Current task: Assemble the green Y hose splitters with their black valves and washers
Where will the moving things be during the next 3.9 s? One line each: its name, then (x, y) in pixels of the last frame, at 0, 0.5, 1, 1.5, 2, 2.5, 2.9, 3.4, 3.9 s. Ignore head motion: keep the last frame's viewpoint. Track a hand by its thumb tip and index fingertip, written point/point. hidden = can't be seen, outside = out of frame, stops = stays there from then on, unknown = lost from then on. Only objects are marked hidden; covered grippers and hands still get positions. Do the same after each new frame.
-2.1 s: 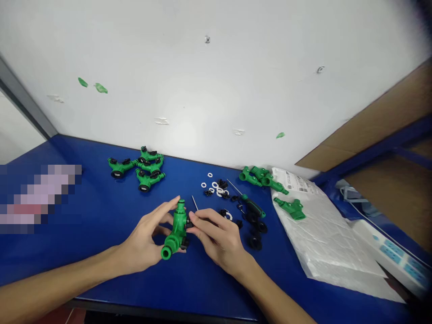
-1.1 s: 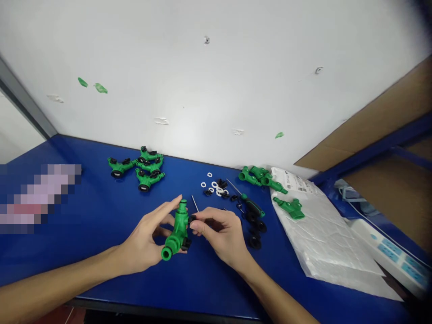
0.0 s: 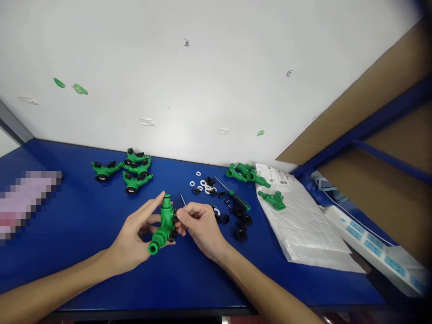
left hand: (171, 241)/(166, 193) (171, 246)/(169, 195) (168, 221)/(171, 196) (169, 217)/(171, 203) (169, 219)/(179, 215) (170, 224)/(181, 219) (169, 217)/(171, 210) (165, 213)/(169, 207) (165, 211)/(170, 206)
right hand: (177, 211)/(180, 223) (179, 214)/(178, 221) (176, 219)/(173, 201) (175, 223)/(176, 204) (176, 221)/(172, 219) (173, 224)/(176, 225) (178, 212)/(174, 210) (233, 206)/(228, 204) (213, 207)/(208, 208)

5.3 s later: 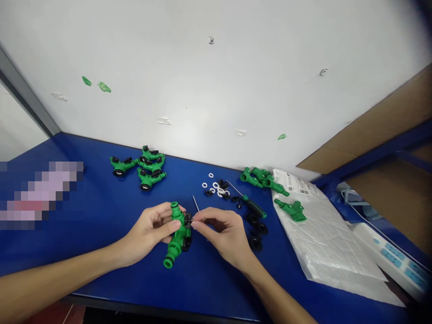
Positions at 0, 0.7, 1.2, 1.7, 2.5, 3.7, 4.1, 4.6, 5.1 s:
green Y hose splitter: (178, 235) (178, 234) (178, 236) (176, 236) (175, 240) (167, 216) (168, 216) (173, 232) (175, 233)
left hand: (182, 220)/(185, 214) (183, 220)/(186, 215) (185, 223)/(187, 216) (185, 218)/(193, 222) (186, 220)/(196, 225) (176, 201)/(179, 198) (177, 201)/(180, 198) (183, 216)/(192, 216) (182, 219)/(188, 216)
right hand: (192, 223)/(190, 223) (209, 215)/(203, 225) (187, 222)/(190, 226) (198, 225)/(190, 224) (198, 236)/(186, 231) (199, 214)/(191, 210) (190, 224)/(186, 218) (189, 230)/(180, 213) (183, 229)/(177, 213)

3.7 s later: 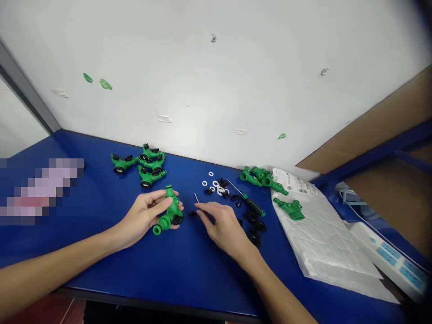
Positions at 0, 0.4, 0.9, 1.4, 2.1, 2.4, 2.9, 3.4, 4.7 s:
green Y hose splitter: (168, 212) (169, 212) (173, 228) (176, 230) (175, 230) (174, 230) (176, 231) (176, 233) (171, 234)
black valve knob: (193, 214) (192, 218) (188, 219) (186, 216) (188, 219) (187, 221) (188, 217) (187, 216) (186, 222)
left hand: (177, 198)/(180, 195) (177, 198)/(180, 195) (183, 212)/(192, 213) (182, 216)/(188, 213) (184, 211)/(194, 213) (184, 213)/(194, 214) (183, 215)/(191, 209) (182, 218)/(191, 214) (183, 212)/(194, 219)
right hand: (199, 211)/(192, 208) (190, 222)/(186, 215) (190, 226)/(181, 210) (184, 225)/(178, 210) (193, 220)/(183, 215) (191, 226)/(181, 221) (188, 226)/(188, 205) (187, 223)/(187, 213) (198, 227)/(183, 226)

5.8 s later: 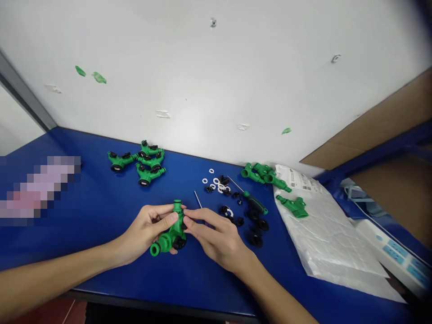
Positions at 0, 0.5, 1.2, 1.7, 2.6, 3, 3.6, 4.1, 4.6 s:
black valve knob: (184, 221) (186, 227) (187, 218) stops
left hand: (183, 215)/(192, 212) (184, 216)/(195, 216) (180, 222)/(189, 212) (180, 216)/(188, 204) (181, 215)/(188, 213) (180, 221)/(187, 221) (180, 222)/(190, 211) (181, 215)/(187, 205) (180, 213)/(189, 207)
right hand: (194, 229)/(182, 227) (187, 239)/(183, 221) (186, 223)/(184, 229) (189, 218)/(184, 216) (189, 220)/(181, 216) (189, 224)/(183, 222) (187, 215)/(191, 228) (184, 221)/(186, 212) (186, 224)/(182, 211)

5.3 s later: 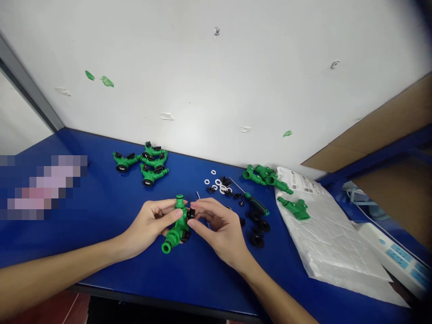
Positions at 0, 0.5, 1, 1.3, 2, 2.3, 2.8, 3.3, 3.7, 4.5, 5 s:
green Y hose splitter: (177, 227) (177, 228) (178, 232) (178, 234) (176, 231) (176, 232) (176, 233) (176, 227) (176, 230) (177, 236) (175, 231)
left hand: (184, 211)/(192, 205) (185, 211)/(193, 207) (185, 216)/(192, 216) (183, 220)/(190, 214) (180, 218)/(186, 204) (180, 218)/(187, 203) (181, 219)/(189, 205) (184, 211)/(191, 202) (183, 214)/(191, 206) (183, 222)/(192, 210) (186, 213)/(194, 212)
right hand: (190, 221)/(189, 206) (194, 217)/(186, 204) (191, 219)/(180, 207) (192, 218)/(180, 208) (189, 217)/(182, 209) (189, 217)/(189, 214) (189, 219)/(194, 224) (190, 216)/(192, 217) (189, 218)/(192, 224) (189, 222)/(196, 225) (191, 223)/(189, 229)

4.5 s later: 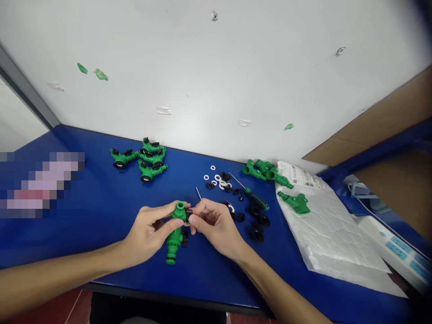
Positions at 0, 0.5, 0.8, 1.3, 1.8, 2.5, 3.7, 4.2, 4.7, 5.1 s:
green Y hose splitter: (176, 232) (174, 227) (172, 231) (175, 225) (177, 221) (175, 221) (174, 216) (168, 214) stops
black valve knob: (189, 214) (187, 215) (185, 223) (187, 213) (189, 208) (189, 206) (186, 207) (181, 203) stops
left hand: (182, 218)/(191, 205) (184, 209)/(193, 208) (188, 215)/(197, 221) (182, 213)/(189, 200) (182, 209)/(187, 195) (182, 206)/(187, 196) (184, 200)/(191, 198) (178, 197)/(185, 196) stops
right hand: (187, 217)/(195, 221) (190, 218)/(188, 224) (196, 223)/(185, 238) (187, 213)/(185, 213) (187, 209)/(185, 205) (185, 214)/(187, 203) (200, 192)/(201, 212) (230, 202)/(231, 204) (231, 202)/(228, 205) (233, 197)/(232, 203)

